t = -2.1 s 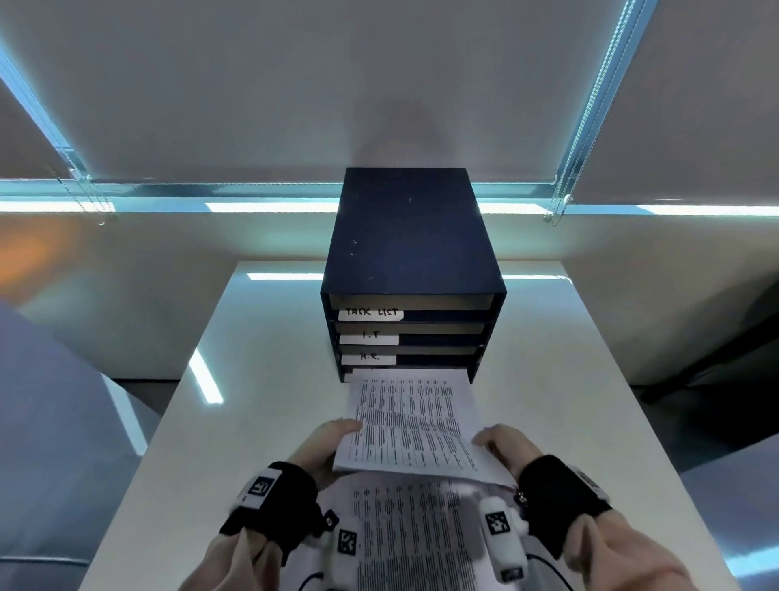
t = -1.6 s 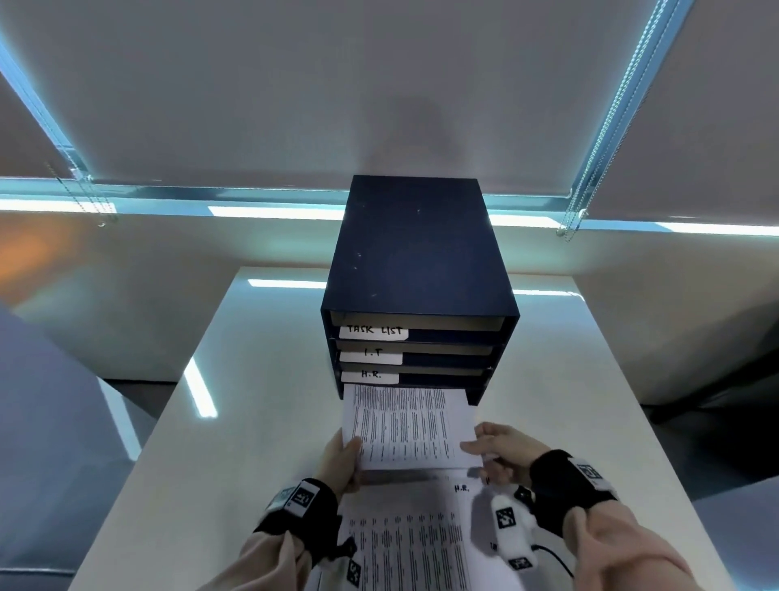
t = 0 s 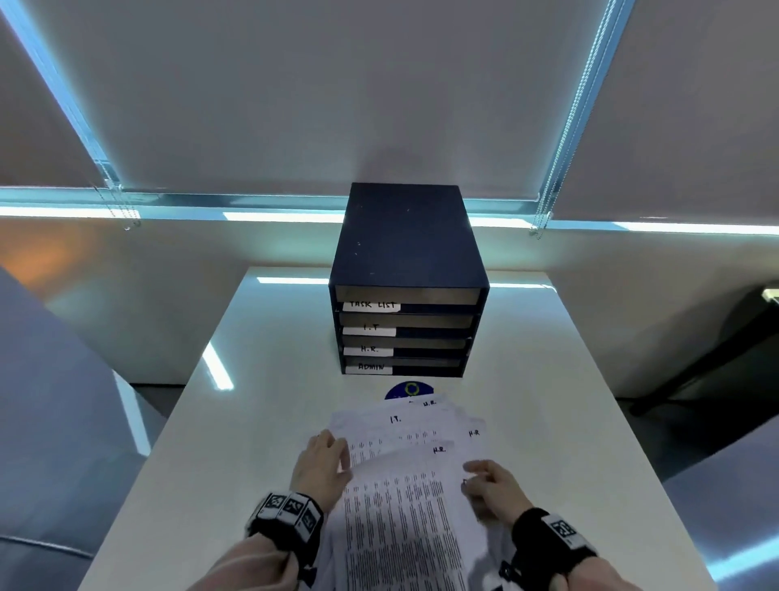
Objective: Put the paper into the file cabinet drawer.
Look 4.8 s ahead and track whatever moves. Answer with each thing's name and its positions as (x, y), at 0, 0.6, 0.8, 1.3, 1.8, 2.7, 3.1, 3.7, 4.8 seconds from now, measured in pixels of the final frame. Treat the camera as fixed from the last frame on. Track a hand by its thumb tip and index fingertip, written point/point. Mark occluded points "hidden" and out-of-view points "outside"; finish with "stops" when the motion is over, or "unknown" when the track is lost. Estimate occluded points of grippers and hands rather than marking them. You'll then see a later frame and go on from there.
printed sheet marked H.R.: (404, 522) (399, 495) (403, 496) (411, 475) (408, 373) hidden hidden hidden hidden
printed sheet marked Task List: hidden hidden hidden hidden (414, 467) (414, 467) (414, 494) (411, 473) (416, 329)
left hand: (354, 472)/(349, 463) (335, 366)/(355, 366) (334, 363)/(355, 362) (342, 394)/(352, 410) (366, 408)/(374, 412) (406, 432)/(405, 419) (395, 422)/(389, 422) (343, 355)/(359, 359) (370, 350)/(379, 345)
right hand: (471, 495)/(468, 479) (455, 484)/(440, 465) (460, 485)/(443, 464) (466, 482)/(461, 460) (453, 371)/(449, 358) (455, 395)/(446, 395) (481, 443)/(483, 446) (461, 475)/(448, 456) (465, 329)/(461, 312)

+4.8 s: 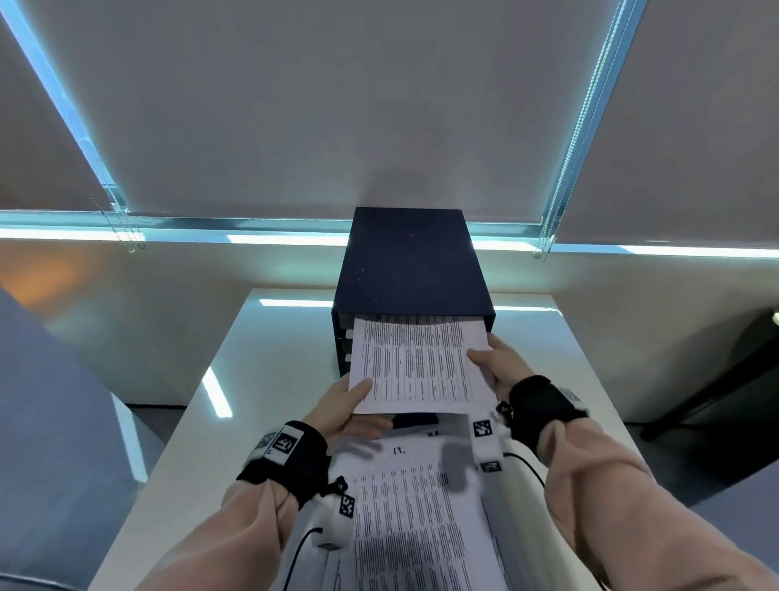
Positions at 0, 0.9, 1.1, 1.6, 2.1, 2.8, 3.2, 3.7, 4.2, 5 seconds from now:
printed sheet marked I.T.: (408, 518) (408, 518) (409, 545) outside (403, 584) (417, 508) (415, 381) hidden hidden hidden
printed sheet marked Admin: hidden hidden hidden hidden hidden (403, 529) (403, 529) (403, 529) (396, 559) (403, 525)
left hand: (373, 380)/(382, 375) (365, 450)/(363, 436) (353, 474)/(357, 448) (355, 460)/(359, 459) (341, 391)/(356, 392) (361, 394)/(341, 394) (372, 414)/(376, 412) (376, 355)/(370, 349) (358, 514)/(358, 475) (360, 424)/(369, 418)
right hand: (470, 357)/(465, 339) (452, 459)/(444, 459) (465, 534)/(461, 523) (469, 538)/(466, 523) (458, 507)/(447, 489) (475, 492)/(460, 472) (462, 380)/(457, 365) (448, 354)/(448, 346) (461, 520)/(454, 514) (450, 511)/(450, 491)

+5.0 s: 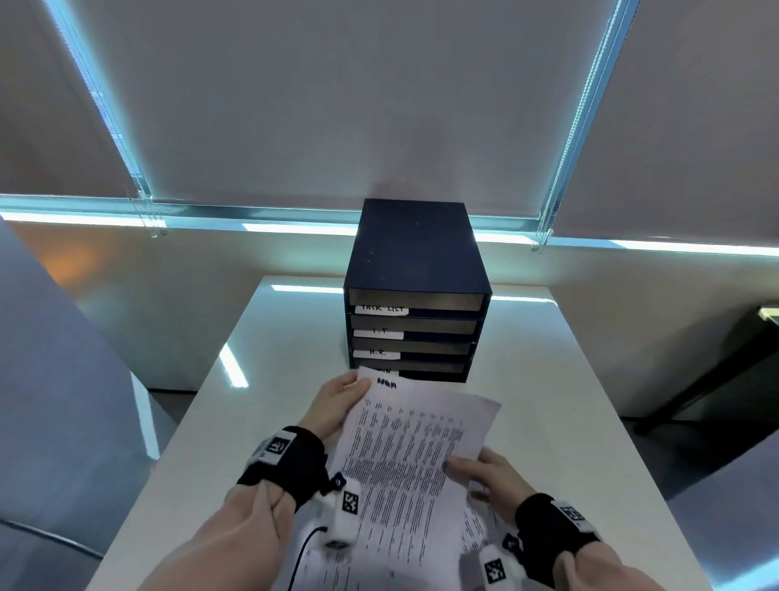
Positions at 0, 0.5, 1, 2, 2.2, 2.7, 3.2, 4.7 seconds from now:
printed sheet marked Admin: (404, 478) (411, 466) (417, 449) (411, 372) hidden hidden hidden hidden
printed sheet marked H.R.: (414, 424) (414, 424) (414, 424) (414, 424) (414, 424) (414, 490) (421, 457) (409, 395)
left hand: (368, 383)/(376, 381) (347, 367)/(361, 365) (359, 409)/(358, 407) (380, 367)/(379, 366) (376, 368)/(381, 369) (375, 446)/(372, 442) (390, 372)/(379, 373) (372, 404)/(377, 406)
right hand: (447, 462)/(448, 448) (462, 464)/(450, 444) (456, 466)/(467, 451) (445, 377)/(441, 374) (441, 382)/(433, 374) (456, 465)/(457, 455) (459, 439)/(452, 432) (469, 397)/(464, 392)

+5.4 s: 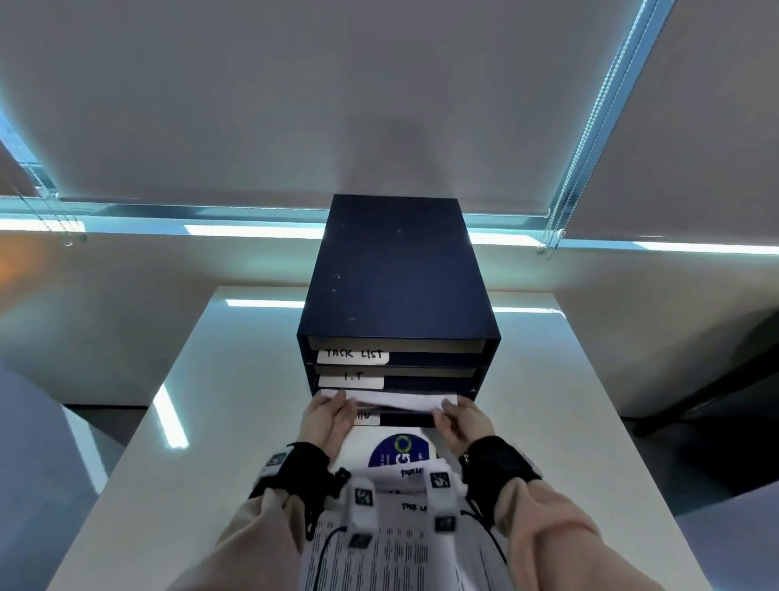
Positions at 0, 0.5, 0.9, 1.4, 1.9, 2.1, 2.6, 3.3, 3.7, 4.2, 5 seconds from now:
printed sheet marked Task List: (392, 546) (392, 546) (372, 568) (394, 528) (390, 512) (388, 518) (403, 442) (396, 347) hidden hidden hidden
printed sheet marked I.T.: hidden hidden hidden outside outside outside outside outside outside outside (376, 585)
left hand: (342, 400)/(330, 388) (340, 480)/(340, 473) (303, 531)/(308, 511) (318, 485)/(324, 492) (288, 444)/(305, 434) (289, 447)/(305, 439) (323, 419)/(317, 407) (351, 368)/(356, 360) (346, 433)/(348, 437) (308, 553)/(304, 506) (292, 465)/(306, 472)
right hand: (443, 409)/(444, 402) (447, 486)/(437, 481) outside/(448, 589) outside/(434, 572) outside/(440, 579) outside/(441, 581) (483, 498)/(468, 471) (453, 376)/(450, 366) (438, 416)/(423, 409) outside/(454, 575) outside/(430, 563)

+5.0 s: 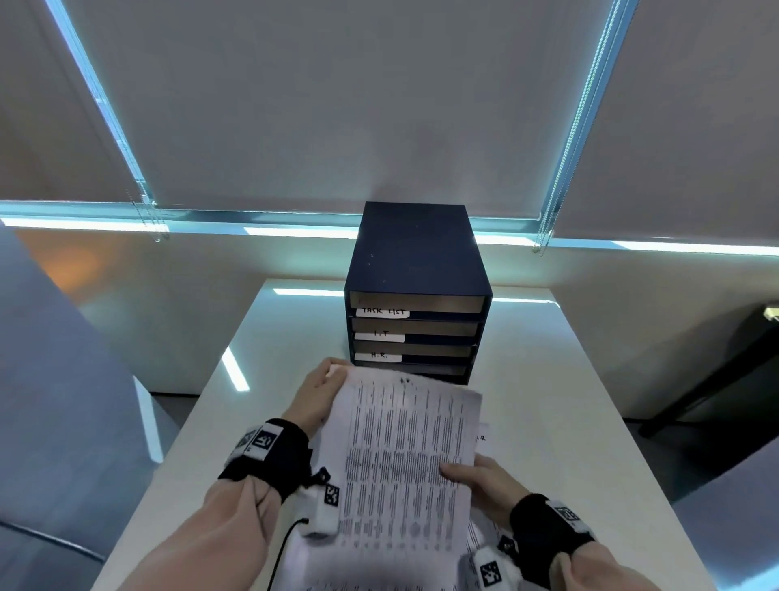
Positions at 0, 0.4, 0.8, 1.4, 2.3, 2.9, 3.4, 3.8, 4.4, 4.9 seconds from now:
printed sheet marked I.T.: (399, 469) (411, 452) (419, 430) (417, 354) hidden hidden hidden hidden hidden hidden
printed sheet marked Admin: (361, 433) (361, 433) (361, 433) (361, 433) (390, 513) (394, 505) (416, 480) (414, 456) (426, 429) (414, 395)
left hand: (344, 367)/(353, 373) (342, 357)/(356, 355) (359, 369)/(353, 364) (374, 369)/(383, 370) (353, 459)/(364, 423) (362, 428)/(352, 429) (352, 405)/(367, 407) (350, 404)/(352, 405) (375, 434)/(376, 432) (374, 405)/(378, 406)
right hand: (441, 472)/(439, 461) (447, 475)/(449, 457) (469, 445)/(462, 429) (457, 361)/(464, 359) (444, 506)/(447, 478) (451, 467)/(458, 469) (467, 397)/(466, 396) (454, 484)/(468, 468) (474, 433)/(465, 423) (446, 385)/(457, 382)

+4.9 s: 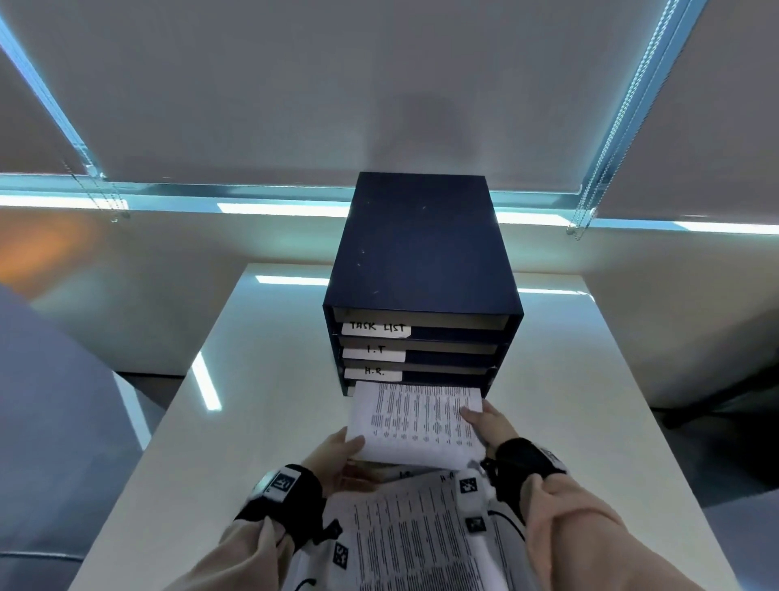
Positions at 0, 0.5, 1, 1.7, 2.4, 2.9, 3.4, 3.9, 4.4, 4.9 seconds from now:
printed sheet marked H.R.: (411, 536) (411, 536) (411, 536) (409, 556) (399, 586) (414, 461) (417, 388) hidden hidden hidden
left hand: (367, 441)/(371, 439) (377, 391)/(374, 386) (385, 517)/(368, 486) (339, 399)/(358, 407) (344, 442)/(330, 434) (358, 455)/(366, 450) (367, 395)/(360, 386) (385, 437)/(383, 439) (335, 512)/(334, 471) (338, 491)/(339, 500)
right hand: (455, 411)/(469, 399) (450, 404)/(443, 390) (492, 482)/(485, 480) (461, 549)/(469, 542) outside/(470, 549) (492, 452)/(489, 431) (470, 409)/(488, 413) (453, 421)/(442, 419) (474, 569)/(471, 546) (464, 582)/(474, 542)

